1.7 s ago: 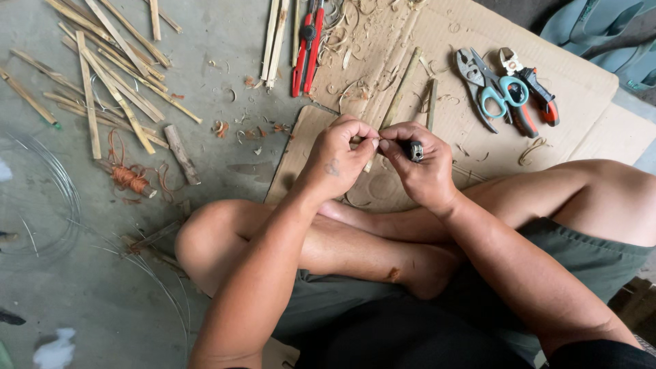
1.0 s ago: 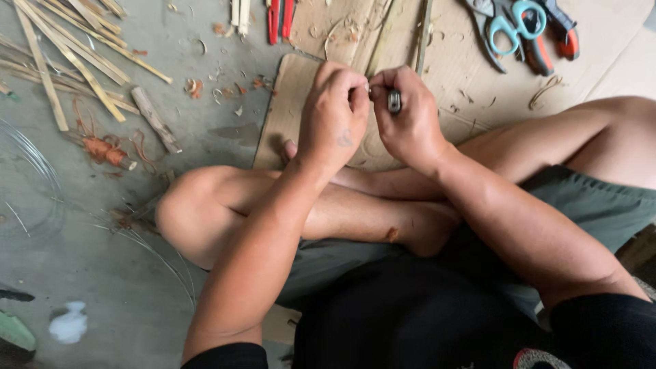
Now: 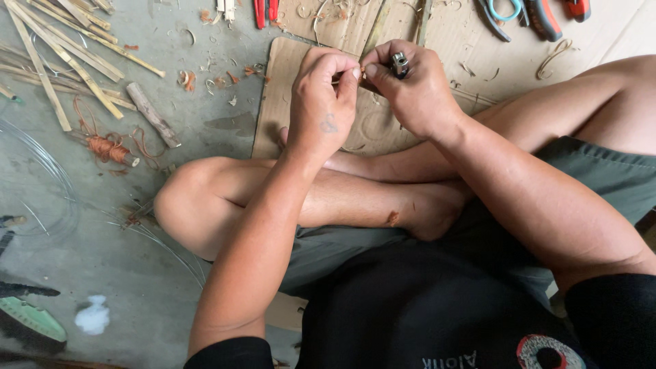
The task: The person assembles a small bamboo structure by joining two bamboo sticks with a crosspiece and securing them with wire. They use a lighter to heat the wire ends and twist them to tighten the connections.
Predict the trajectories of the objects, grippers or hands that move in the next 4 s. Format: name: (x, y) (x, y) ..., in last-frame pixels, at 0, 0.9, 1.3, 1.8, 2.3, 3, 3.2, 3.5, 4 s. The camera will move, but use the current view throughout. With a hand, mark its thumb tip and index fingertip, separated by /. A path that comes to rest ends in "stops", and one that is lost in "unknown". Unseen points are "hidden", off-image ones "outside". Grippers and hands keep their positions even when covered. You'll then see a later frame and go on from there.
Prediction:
blue lighter: (400, 65) (395, 66) (388, 76) (389, 71) (392, 79) (386, 85) (384, 83) (380, 80) (371, 79)
bamboo stick frame tied with orange twine: (395, 33) (390, 35) (393, 41) (394, 38) (389, 41) (390, 46) stops
left hand: (354, 67)/(352, 65) (355, 78)/(352, 71) (352, 78)/(349, 76) (354, 76)/(350, 75) (350, 80)/(347, 78) (349, 78)/(348, 79) (348, 78)/(345, 78) (347, 76)/(339, 73) (339, 82)/(339, 77)
right hand: (368, 67)/(365, 66) (368, 72)/(366, 73) (369, 75)/(365, 70) (364, 79)/(366, 71) (358, 83)/(361, 70) (370, 90)/(366, 80) (364, 88)/(360, 80) (359, 81)/(359, 79) (349, 83)/(350, 80)

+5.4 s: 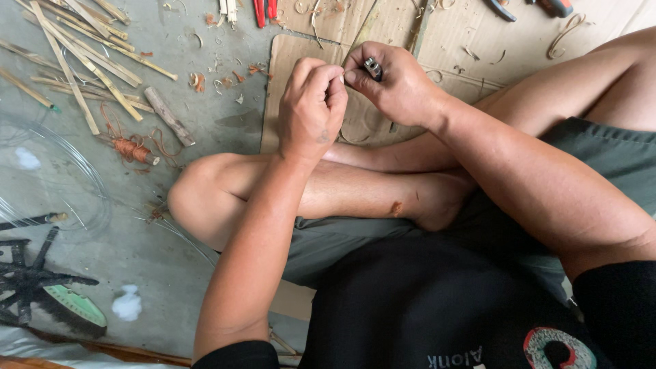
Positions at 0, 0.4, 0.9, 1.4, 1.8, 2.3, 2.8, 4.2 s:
blue lighter: (373, 69) (370, 71) (367, 74) (366, 76) (386, 62) (374, 81) (376, 83) (380, 71)
left hand: (338, 78)/(337, 70) (337, 77)/(336, 68) (336, 78)/(335, 73) (334, 80)/(331, 75) (330, 76)/(329, 68) (332, 81)/(332, 71) (334, 80)/(334, 73) (349, 86)/(340, 67)
right hand: (346, 78)/(349, 76) (351, 80)/(352, 73) (351, 84)/(353, 71) (358, 86)/(357, 72) (369, 68)/(364, 51) (356, 82)/(340, 64) (357, 83)/(346, 68) (362, 80)/(361, 63)

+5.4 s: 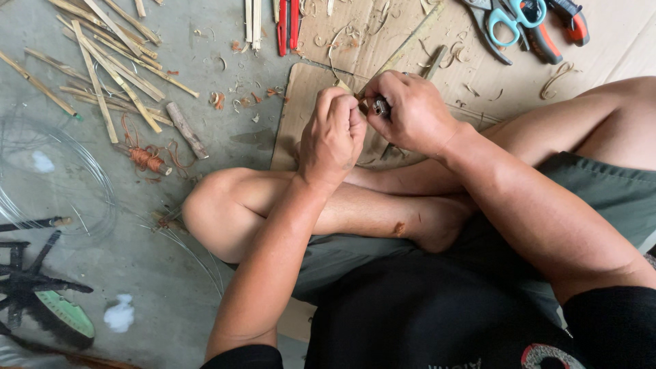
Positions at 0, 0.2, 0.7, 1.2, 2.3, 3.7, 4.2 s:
blue lighter: (381, 107) (380, 108) (393, 100) (402, 88) (405, 94) (402, 106) (396, 99)
bamboo stick frame tied with orange twine: (404, 78) (402, 78) (404, 74) (389, 14) outside (290, 32) (296, 34)
left hand: (353, 109)/(351, 98) (353, 108)/(352, 101) (351, 105)/(349, 99) (302, 122)/(298, 105) (338, 69)/(338, 48) (352, 91)/(334, 83) (357, 99)/(335, 88)
right hand: (371, 114)/(373, 94) (370, 113)/(373, 95) (375, 103)/(377, 87) (403, 95)/(389, 79) (410, 60)/(401, 100) (409, 92)/(397, 91) (415, 71)/(389, 97)

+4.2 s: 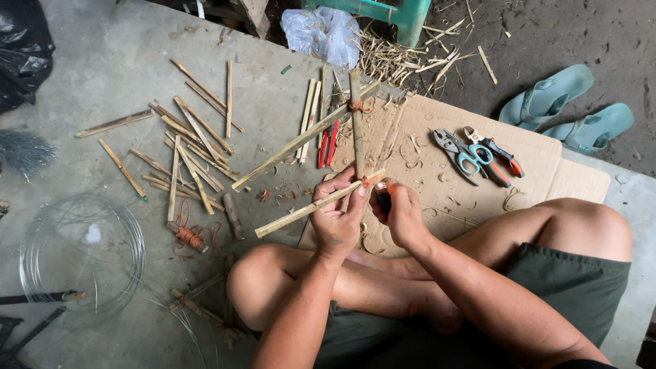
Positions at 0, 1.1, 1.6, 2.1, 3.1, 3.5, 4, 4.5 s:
blue lighter: (382, 199) (380, 200) (409, 194) (423, 177) (428, 201) stops
bamboo stick frame tied with orange twine: (328, 152) (327, 149) (330, 148) (360, 153) (392, 192) (392, 196) (391, 206) (391, 198)
left hand: (360, 191)/(347, 183) (361, 190)/(347, 182) (366, 189)/(351, 181) (365, 194)/(355, 179) (372, 187)/(371, 160) (376, 191)/(375, 168) (374, 180)/(375, 181) (372, 169)/(369, 148)
right hand: (393, 182)/(378, 198) (391, 181)/(377, 202) (425, 175)/(401, 196) (427, 165)/(421, 163) (404, 179)/(398, 180) (403, 182)/(392, 178) (397, 183)/(386, 186) (395, 177)/(391, 180)

